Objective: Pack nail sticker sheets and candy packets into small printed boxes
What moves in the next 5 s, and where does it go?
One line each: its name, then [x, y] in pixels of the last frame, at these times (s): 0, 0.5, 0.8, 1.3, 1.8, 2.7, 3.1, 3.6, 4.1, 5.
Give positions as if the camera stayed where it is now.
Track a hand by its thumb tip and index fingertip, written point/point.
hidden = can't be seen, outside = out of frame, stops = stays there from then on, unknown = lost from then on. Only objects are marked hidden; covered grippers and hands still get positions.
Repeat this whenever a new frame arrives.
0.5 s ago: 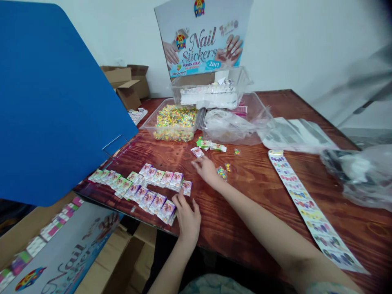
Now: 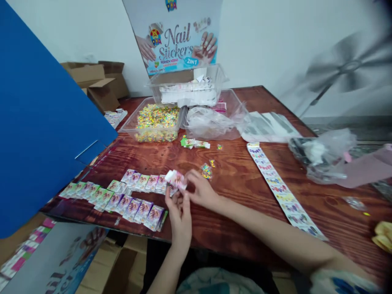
small pink printed box: [176, 180] [194, 206] [197, 213] [214, 236] [217, 259] [202, 247] [206, 250] [204, 242] [209, 237] [210, 223]
nail sticker sheet: hidden [279, 187] [282, 188] [254, 205] [227, 239] [223, 228] [215, 219] [202, 210] [208, 211] [217, 218]
small clear candy packet: [213, 163] [213, 163] [213, 163] [213, 163] [213, 163] [213, 163] [213, 163] [206, 177] [207, 210] [216, 217]
left hand: [183, 196]/[170, 187] [197, 208]/[194, 200] [198, 219]/[200, 214] [216, 204]/[220, 209] [233, 225]/[231, 223] [215, 222]/[220, 220] [212, 221]/[209, 212] [200, 212]/[195, 203] [195, 205]/[193, 200] [214, 230]/[209, 215]
right hand: [181, 190]/[183, 186] [275, 176]/[268, 171] [274, 181]/[269, 177] [265, 189]/[260, 191] [232, 222]/[226, 217] [230, 237]/[218, 231] [217, 175]/[215, 177] [207, 180]/[206, 180] [210, 210]/[207, 209] [214, 219]/[215, 212]

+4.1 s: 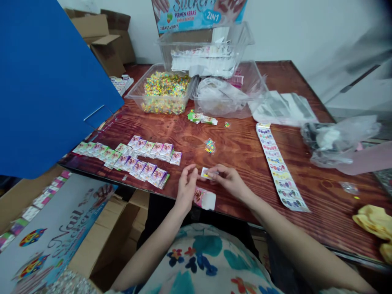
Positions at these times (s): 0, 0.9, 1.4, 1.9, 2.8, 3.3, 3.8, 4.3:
small pink printed box: [204, 198] [208, 188] [211, 189] [210, 187] [206, 182] [206, 186] stops
nail sticker sheet: [208, 174] [216, 179] [215, 181] [213, 179] hidden hidden hidden hidden
small clear candy packet: [207, 175] [215, 181] hidden hidden hidden hidden hidden hidden
left hand: [196, 169]/[195, 166] [210, 192]/[208, 180] [214, 193]/[211, 179] [212, 190]/[210, 177] [214, 189]/[204, 174] [214, 190]/[203, 178] stops
right hand: [210, 173]/[207, 174] [212, 181]/[214, 177] [215, 179]/[210, 177] [218, 181]/[209, 176] [217, 179]/[218, 166] [211, 184]/[207, 182] [212, 184]/[206, 183] [214, 188]/[209, 186]

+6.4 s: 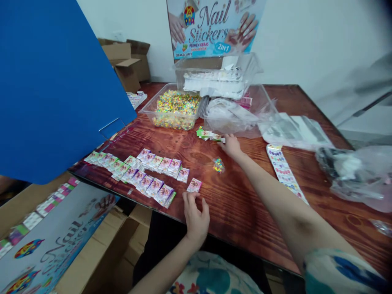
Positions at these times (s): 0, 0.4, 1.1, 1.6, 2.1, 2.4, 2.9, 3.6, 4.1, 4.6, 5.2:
small green printed box: [217, 138] [229, 148] [247, 221] [262, 222] [233, 214] [231, 216] [211, 206] [202, 206] [219, 208] [228, 216] [222, 217]
nail sticker sheet: hidden hidden [295, 195] [260, 223] [238, 232] [242, 222] [226, 213] [216, 205] [225, 201] [226, 202] hidden
small clear candy packet: hidden hidden hidden hidden [222, 168] [222, 168] [222, 168] [217, 205] [226, 204] hidden hidden
left hand: [200, 199]/[200, 197] [213, 203]/[214, 196] [235, 214]/[230, 215] [257, 218]/[243, 211] [240, 217]/[225, 209] [240, 219]/[228, 210] [223, 208]/[213, 205] [214, 201]/[206, 199] [214, 211]/[213, 198] [219, 216]/[218, 204] [220, 215]/[212, 199]
right hand: [220, 143]/[218, 140] [233, 159]/[226, 160] [288, 181]/[286, 179] [271, 205]/[259, 203] [246, 224]/[235, 211] [245, 222]/[233, 209] [228, 179]/[226, 180] [220, 206]/[222, 206] [231, 200]/[230, 199] [231, 206]/[221, 206] [229, 213]/[222, 203]

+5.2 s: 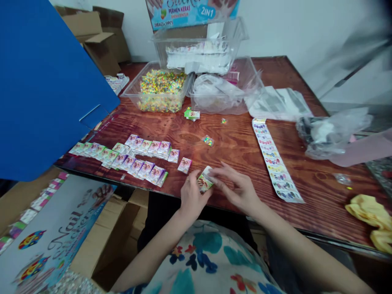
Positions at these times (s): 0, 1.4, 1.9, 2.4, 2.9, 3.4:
small green printed box: [205, 180] [207, 187] [205, 184] [194, 168] [188, 163] [178, 158]
left hand: [208, 186]/[201, 173] [214, 189]/[203, 177] [211, 188]/[201, 174] [198, 172]/[193, 163] [190, 165]/[187, 157] [182, 158]/[176, 157]
right hand: [214, 181]/[208, 173] [210, 182]/[208, 181] [212, 189]/[203, 180] [206, 170]/[202, 166] [202, 153]/[198, 152] [187, 170]/[186, 164]

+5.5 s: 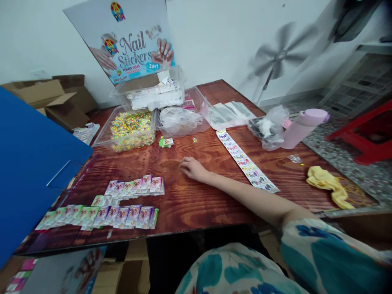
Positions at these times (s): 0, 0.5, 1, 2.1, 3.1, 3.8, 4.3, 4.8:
small green printed box: [162, 142] [162, 141] [166, 169] [190, 197] [188, 189] [175, 200] [169, 200] [186, 196]
small green printed box: [168, 143] [171, 152] [176, 166] [197, 189] stops
nail sticker sheet: hidden hidden hidden [243, 166] [208, 198] [196, 199] [187, 193] [201, 181]
small clear candy packet: hidden hidden hidden [190, 163] [190, 163] [188, 164] [189, 175] [197, 184]
right hand: [181, 167]/[178, 168] [164, 146]/[162, 140] [171, 172]/[169, 165] [234, 152]/[234, 154] [215, 198]/[204, 190] [190, 167]/[191, 168] [189, 172]/[195, 175] [197, 183]/[202, 173]

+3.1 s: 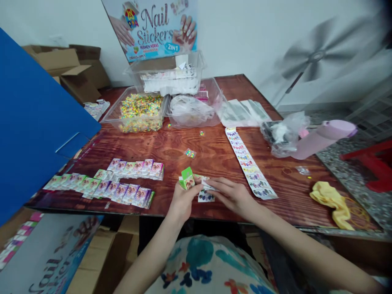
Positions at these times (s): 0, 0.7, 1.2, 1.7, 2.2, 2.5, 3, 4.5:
small green printed box: [187, 179] [171, 186] [164, 187] [182, 186] [190, 194] [190, 195] [188, 196] [187, 199]
nail sticker sheet: [206, 190] [193, 190] [186, 183] [201, 173] [194, 185] [192, 187] hidden hidden
small clear candy packet: [192, 154] [191, 155] [191, 166] [197, 175] hidden hidden hidden hidden
left hand: [207, 186]/[200, 182] [189, 188]/[181, 187] [181, 183]/[176, 185] [189, 190]/[181, 184] [192, 197]/[189, 192] [196, 197]/[189, 189] [195, 198]/[189, 188] [199, 198]/[185, 188]
right hand: [213, 192]/[203, 182] [193, 158]/[193, 160] [190, 163]/[196, 167] [198, 174]/[203, 166] [192, 185]/[189, 181] [193, 185]/[187, 186] [193, 191]/[181, 184] [193, 194]/[188, 193]

